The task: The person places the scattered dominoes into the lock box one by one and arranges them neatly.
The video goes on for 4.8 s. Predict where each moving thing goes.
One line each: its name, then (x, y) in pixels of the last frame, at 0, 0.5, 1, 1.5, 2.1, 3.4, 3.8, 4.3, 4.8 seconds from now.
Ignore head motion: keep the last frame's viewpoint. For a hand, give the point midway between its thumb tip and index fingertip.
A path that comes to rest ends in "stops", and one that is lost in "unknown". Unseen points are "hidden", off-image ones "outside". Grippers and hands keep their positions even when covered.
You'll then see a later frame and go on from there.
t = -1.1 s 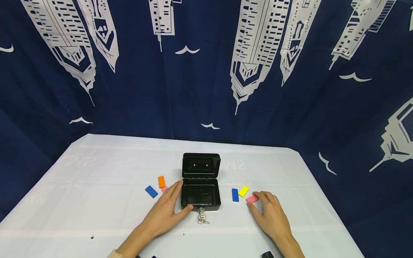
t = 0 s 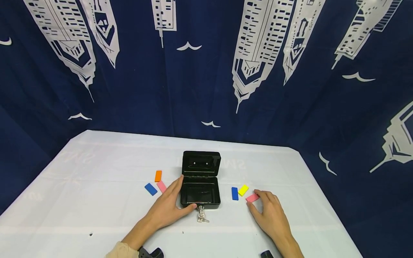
pink domino: (252, 198) (253, 197) (250, 194) (247, 190) (239, 185) (214, 182) (210, 183) (206, 184) (197, 185)
right hand: (257, 197) (257, 197) (255, 193) (252, 190) (243, 185) (218, 182) (214, 182) (209, 183) (202, 186)

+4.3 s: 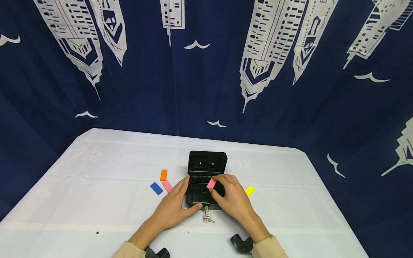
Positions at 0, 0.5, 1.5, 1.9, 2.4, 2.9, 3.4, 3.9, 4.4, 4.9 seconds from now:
pink domino: (212, 184) (203, 186) (191, 193) stops
right hand: (215, 184) (208, 186) (196, 192) (195, 194) (195, 192) (198, 192) (203, 190) (211, 186) (221, 183) (234, 178)

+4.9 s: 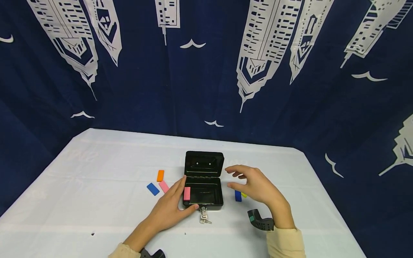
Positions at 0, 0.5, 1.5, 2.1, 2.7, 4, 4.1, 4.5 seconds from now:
blue domino: (238, 196) (238, 196) (238, 196) (238, 196) (238, 195) (237, 190) (237, 189) (235, 185)
right hand: (231, 179) (238, 177) (242, 190) (241, 196) (242, 197) (239, 190) (239, 190) (238, 186)

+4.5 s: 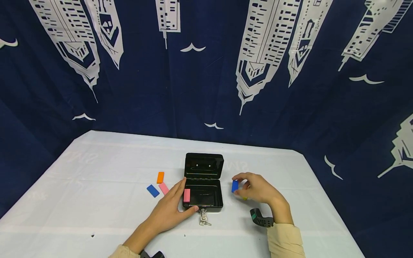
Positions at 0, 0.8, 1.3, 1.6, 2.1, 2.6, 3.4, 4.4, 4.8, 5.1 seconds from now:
blue domino: (235, 186) (234, 182) (233, 180) (232, 179) (228, 178) (224, 179) (217, 183) (206, 189) (204, 190) (200, 192)
right hand: (238, 188) (238, 183) (237, 181) (235, 181) (232, 180) (228, 180) (221, 184) (210, 189) (208, 190) (204, 192)

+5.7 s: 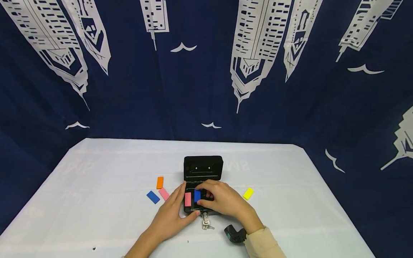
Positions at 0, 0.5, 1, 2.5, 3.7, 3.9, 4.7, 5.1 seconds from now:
right hand: (201, 196) (199, 197) (199, 199) (200, 199) (207, 194) (209, 193) (215, 189) (219, 186)

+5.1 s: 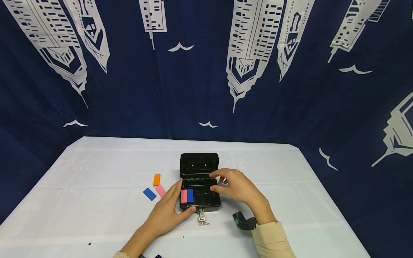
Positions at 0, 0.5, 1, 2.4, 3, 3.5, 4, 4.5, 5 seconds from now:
right hand: (214, 183) (219, 180) (222, 180) (226, 185) (232, 185) (240, 188) (246, 191) stops

